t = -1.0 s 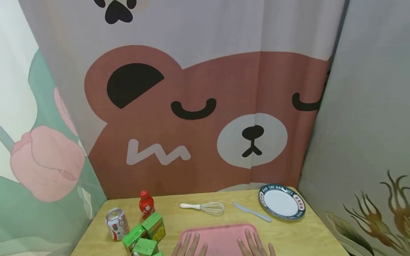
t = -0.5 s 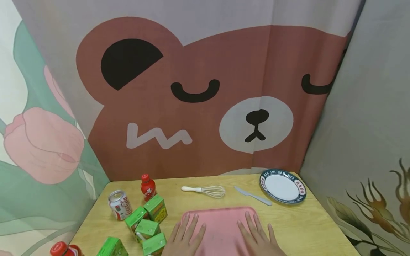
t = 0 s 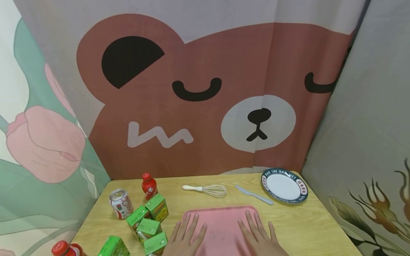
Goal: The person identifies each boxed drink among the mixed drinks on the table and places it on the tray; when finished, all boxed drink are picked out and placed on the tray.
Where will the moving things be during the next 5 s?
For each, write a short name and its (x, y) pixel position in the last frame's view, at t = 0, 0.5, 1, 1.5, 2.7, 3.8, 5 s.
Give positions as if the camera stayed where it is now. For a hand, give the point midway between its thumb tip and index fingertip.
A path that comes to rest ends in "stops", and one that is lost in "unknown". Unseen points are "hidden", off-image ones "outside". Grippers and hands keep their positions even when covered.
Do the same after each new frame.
green and yellow juice box: (156, 245) (156, 245) (156, 245) (156, 245) (161, 248) (193, 219) (202, 214)
pink plastic tray: (222, 235) (222, 235) (222, 235) (224, 235) (224, 236) (230, 237) (231, 237)
left hand: (210, 242) (209, 242) (205, 241) (190, 239) (171, 248) (199, 218) (207, 213)
right hand: (239, 240) (239, 241) (244, 223) (265, 228) (266, 236) (273, 238) (272, 237)

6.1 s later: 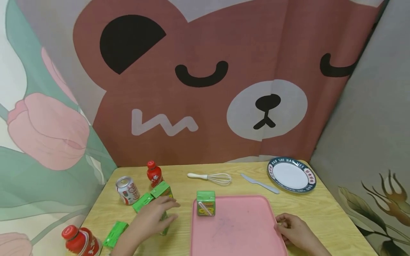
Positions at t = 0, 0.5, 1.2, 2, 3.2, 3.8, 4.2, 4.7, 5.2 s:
green and yellow juice box: (164, 225) (161, 225) (171, 218) (170, 216) (172, 216) (172, 216) (175, 213) (198, 209) (224, 199)
left hand: (180, 213) (168, 218) (180, 214) (175, 216) (177, 215) (177, 215) (181, 213) (205, 211) (231, 198)
right hand: (276, 226) (276, 226) (276, 225) (276, 225) (273, 218) stops

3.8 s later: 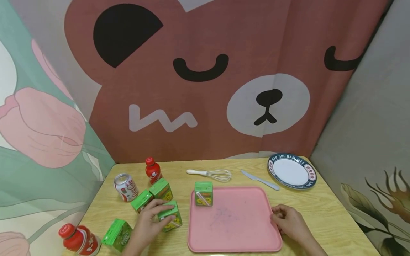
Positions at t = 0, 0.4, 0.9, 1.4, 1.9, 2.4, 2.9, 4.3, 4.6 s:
green and yellow juice box: (170, 215) (173, 213) (197, 208) (223, 197) (227, 191) stops
left hand: (176, 213) (180, 211) (204, 210) (231, 197) (235, 190) (234, 189) (236, 191) (150, 204) (139, 215)

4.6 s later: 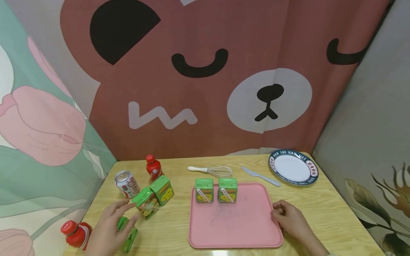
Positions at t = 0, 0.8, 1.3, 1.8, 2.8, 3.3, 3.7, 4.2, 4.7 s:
bright green drink carton: (128, 236) (128, 234) (129, 234) (129, 234) (129, 232) (130, 230) (130, 231) (137, 231) (170, 217)
left hand: (139, 212) (133, 219) (136, 223) (136, 224) (133, 227) (134, 225) (134, 225) (143, 226) (176, 212)

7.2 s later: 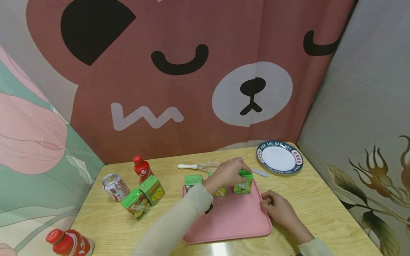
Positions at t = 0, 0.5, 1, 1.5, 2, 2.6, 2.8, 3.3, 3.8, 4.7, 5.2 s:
left hand: (252, 178) (243, 174) (181, 174) (140, 194) (137, 199) (138, 201) stops

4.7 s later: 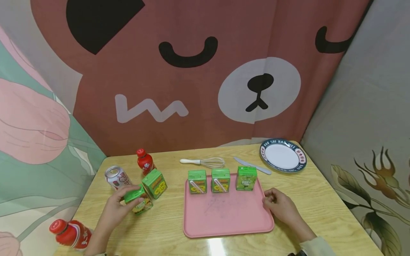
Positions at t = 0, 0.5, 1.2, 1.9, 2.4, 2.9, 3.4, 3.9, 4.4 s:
green and orange drink carton: (139, 199) (139, 200) (143, 204) (169, 203) (191, 200) (198, 204) stops
left hand: (142, 194) (143, 195) (147, 198) (175, 201) (196, 200) (204, 204) stops

